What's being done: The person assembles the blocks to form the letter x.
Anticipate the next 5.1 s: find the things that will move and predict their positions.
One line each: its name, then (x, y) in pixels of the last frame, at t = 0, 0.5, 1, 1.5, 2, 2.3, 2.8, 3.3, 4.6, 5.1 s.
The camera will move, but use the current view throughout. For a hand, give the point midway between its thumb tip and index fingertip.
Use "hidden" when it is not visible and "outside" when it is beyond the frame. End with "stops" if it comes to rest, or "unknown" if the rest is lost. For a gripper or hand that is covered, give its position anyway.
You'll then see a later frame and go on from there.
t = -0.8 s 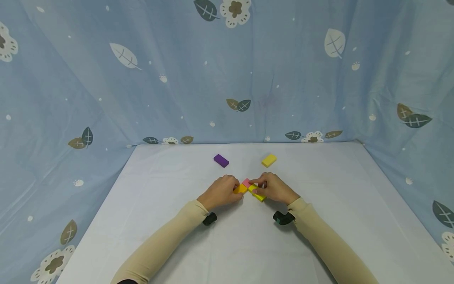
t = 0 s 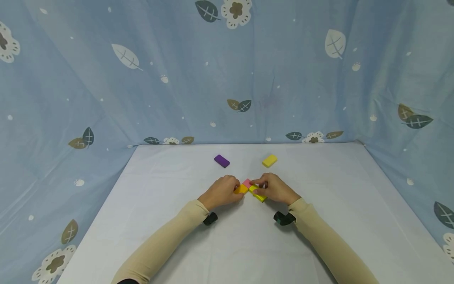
left hand: (239, 195) (239, 195) (241, 192) (240, 182) (240, 173) (240, 171) (240, 177) (240, 181) (244, 190) (244, 190)

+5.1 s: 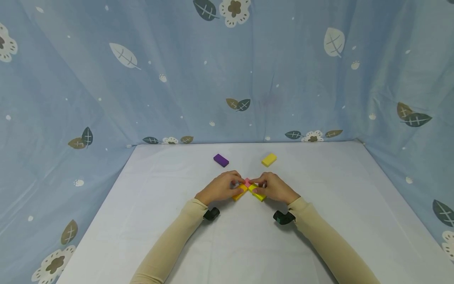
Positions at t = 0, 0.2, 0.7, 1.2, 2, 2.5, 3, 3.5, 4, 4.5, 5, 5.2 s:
right hand: (250, 188) (250, 188) (250, 189) (260, 175) (277, 157) (280, 156) (278, 157) (276, 158) (272, 159) (269, 160) stops

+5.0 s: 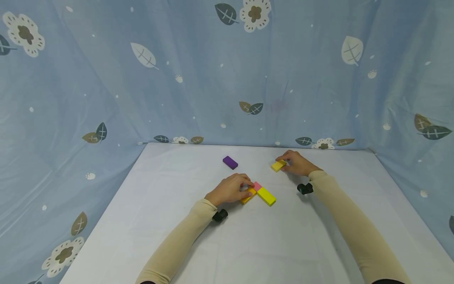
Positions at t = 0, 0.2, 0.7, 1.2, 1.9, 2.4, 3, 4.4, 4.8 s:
pale yellow rectangular block: (278, 165) (278, 165) (279, 166) (279, 167) (279, 167) (278, 168) (275, 169) (269, 173) (268, 174)
right hand: (279, 165) (279, 166) (280, 167) (281, 167) (280, 168) (279, 168) (276, 170) (270, 174) (269, 175)

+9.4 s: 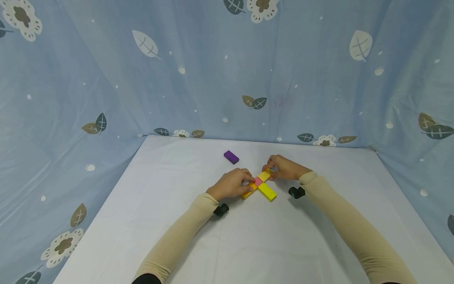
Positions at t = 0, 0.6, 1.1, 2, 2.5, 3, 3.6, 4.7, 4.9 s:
right hand: (265, 177) (265, 177) (265, 177) (264, 176) (267, 172) (269, 166) (271, 166) (269, 171) (269, 173)

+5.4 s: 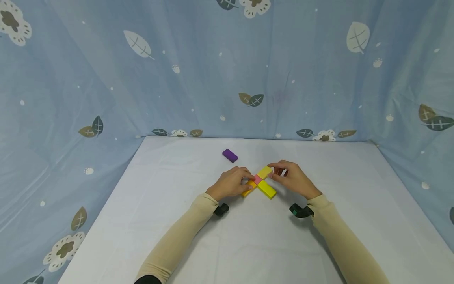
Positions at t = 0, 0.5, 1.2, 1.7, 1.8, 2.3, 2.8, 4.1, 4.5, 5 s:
left hand: (253, 185) (253, 185) (253, 185) (253, 185) (253, 185) (253, 185) (253, 185) (253, 184) (252, 180) (244, 166)
right hand: (267, 173) (267, 175) (265, 180) stops

